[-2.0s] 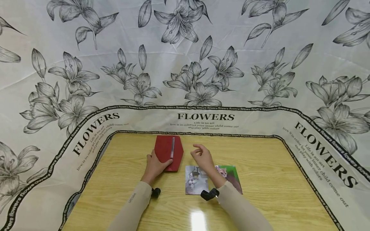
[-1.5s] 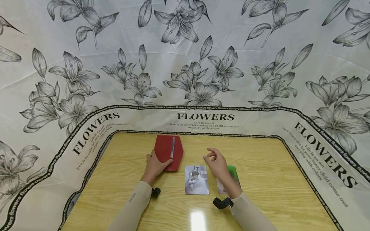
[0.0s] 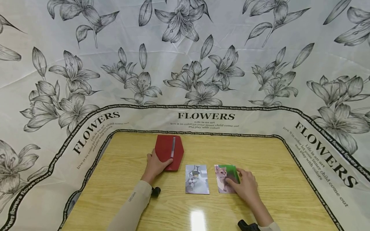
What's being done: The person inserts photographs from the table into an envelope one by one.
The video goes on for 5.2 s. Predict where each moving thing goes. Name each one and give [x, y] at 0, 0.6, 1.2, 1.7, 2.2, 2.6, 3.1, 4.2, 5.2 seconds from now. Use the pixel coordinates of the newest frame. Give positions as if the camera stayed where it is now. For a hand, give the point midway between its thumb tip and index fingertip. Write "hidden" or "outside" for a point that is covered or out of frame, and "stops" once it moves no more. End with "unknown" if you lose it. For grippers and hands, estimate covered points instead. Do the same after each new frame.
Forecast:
cat photo with green background: [228, 179] [228, 179] [228, 179] [227, 179] [225, 179] [224, 174] [223, 163] [203, 148] [187, 145]
right hand: [237, 173] [238, 180] [238, 184] [238, 182] [240, 181] [238, 176] [237, 165] [217, 151] [200, 147]

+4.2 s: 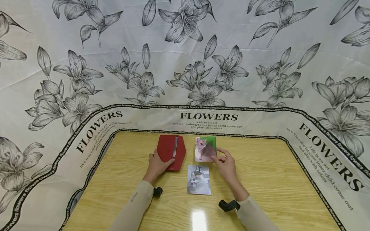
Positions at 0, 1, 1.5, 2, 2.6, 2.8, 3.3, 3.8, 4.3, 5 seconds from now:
cat photo with green background: [206, 149] [189, 145] [185, 145] [183, 146] [181, 146] [180, 146] [180, 147] [178, 147] stops
right hand: [219, 152] [203, 147] [199, 147] [196, 147] [192, 147] [191, 147] [190, 148] [187, 149] [185, 149] [183, 150]

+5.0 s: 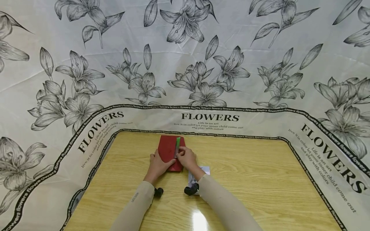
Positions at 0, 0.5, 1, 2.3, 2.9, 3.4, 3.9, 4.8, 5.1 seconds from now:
right hand: [184, 150] [182, 150] [182, 150] [198, 155] [210, 163] [213, 172] [214, 179] [211, 185] [212, 186]

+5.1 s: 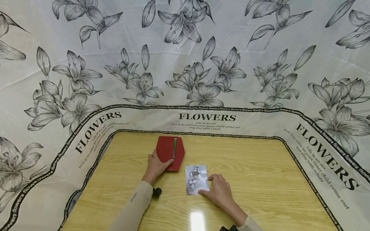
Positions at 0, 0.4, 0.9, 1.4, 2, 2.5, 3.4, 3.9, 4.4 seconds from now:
gray and white cat photo: [197, 180] [196, 180] [195, 180] [193, 181] [195, 178] [198, 160] [189, 147] [185, 145] [184, 146]
right hand: [209, 185] [209, 186] [208, 184] [208, 182] [212, 176] [214, 163] [203, 150] [200, 149] [197, 149]

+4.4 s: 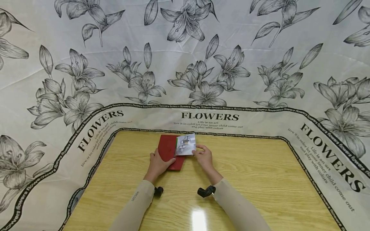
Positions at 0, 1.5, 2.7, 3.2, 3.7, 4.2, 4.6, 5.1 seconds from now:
gray and white cat photo: [186, 145] [181, 146] [178, 147] stops
right hand: [199, 148] [192, 150] [187, 151] [185, 151] stops

